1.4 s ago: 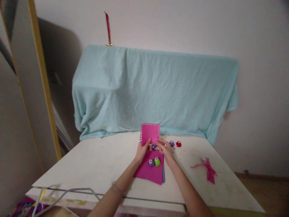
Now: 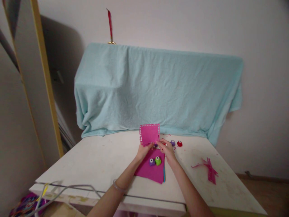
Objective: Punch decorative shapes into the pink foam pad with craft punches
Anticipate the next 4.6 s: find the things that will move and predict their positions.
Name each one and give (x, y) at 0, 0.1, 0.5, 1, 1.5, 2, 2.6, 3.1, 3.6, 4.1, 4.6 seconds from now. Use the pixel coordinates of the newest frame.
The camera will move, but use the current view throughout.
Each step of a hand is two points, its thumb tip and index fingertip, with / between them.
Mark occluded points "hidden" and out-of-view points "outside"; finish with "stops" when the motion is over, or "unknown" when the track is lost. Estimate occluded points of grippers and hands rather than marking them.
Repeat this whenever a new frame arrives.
pink square with punched border: (149, 134) (150, 134) (150, 134) (148, 134) (144, 135) (145, 135) (146, 135) (145, 133) (149, 157) (148, 161) (148, 161)
red craft punch: (165, 144) (165, 144) (165, 144) (165, 144) (164, 145) (165, 151) (166, 158) (172, 156) (167, 158) (170, 161) (173, 161)
purple craft punch: (152, 162) (152, 162) (152, 162) (152, 162) (152, 162) (151, 162) hidden hidden hidden hidden (176, 156)
green craft punch: (158, 161) (158, 161) (158, 161) (158, 161) (158, 161) hidden hidden (180, 153) stops
right hand: (158, 141)/(159, 144) (158, 141)/(159, 144) (157, 141)/(158, 143) (158, 141)/(158, 143) (157, 141)/(157, 142) (150, 155)/(152, 148) (164, 157)/(164, 156) (168, 152)/(169, 149) (165, 156)/(165, 153) (167, 159)/(169, 156) (159, 172)/(155, 171)

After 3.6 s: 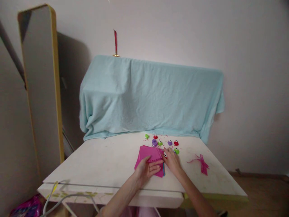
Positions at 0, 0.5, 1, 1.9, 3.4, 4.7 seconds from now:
red craft punch: (165, 156) (168, 158) (171, 157) stops
left hand: (152, 155)/(159, 159) (150, 162)/(156, 161) (152, 161)/(157, 165) (149, 169)/(148, 171) (151, 166)/(150, 167) (148, 167)/(152, 165)
right hand: (163, 154)/(164, 152) (166, 156)/(167, 154) (160, 167)/(156, 166) (155, 172)/(153, 168) (158, 166)/(159, 167) (158, 166)/(159, 166)

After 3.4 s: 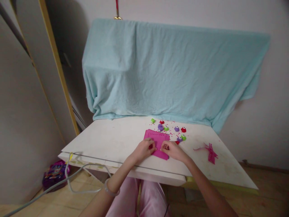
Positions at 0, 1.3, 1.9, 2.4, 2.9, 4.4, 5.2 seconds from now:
left hand: (155, 149)/(154, 150) (152, 150)/(156, 148) (151, 148)/(151, 150) (151, 149)/(156, 145) (149, 153)/(157, 152) (146, 159)/(154, 152) (147, 162)/(154, 151)
right hand: (162, 149)/(163, 150) (163, 149)/(164, 149) (162, 149)/(164, 150) (162, 149)/(163, 150) (162, 149)/(164, 150) (164, 145)/(163, 146) (162, 158)/(156, 150)

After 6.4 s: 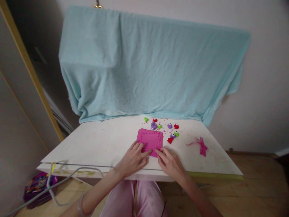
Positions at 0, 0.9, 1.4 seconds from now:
left hand: (147, 158)/(153, 150) (137, 161)/(143, 151) (138, 161)/(143, 151)
right hand: (161, 158)/(155, 150) (162, 156)/(156, 151) (167, 155)/(160, 150)

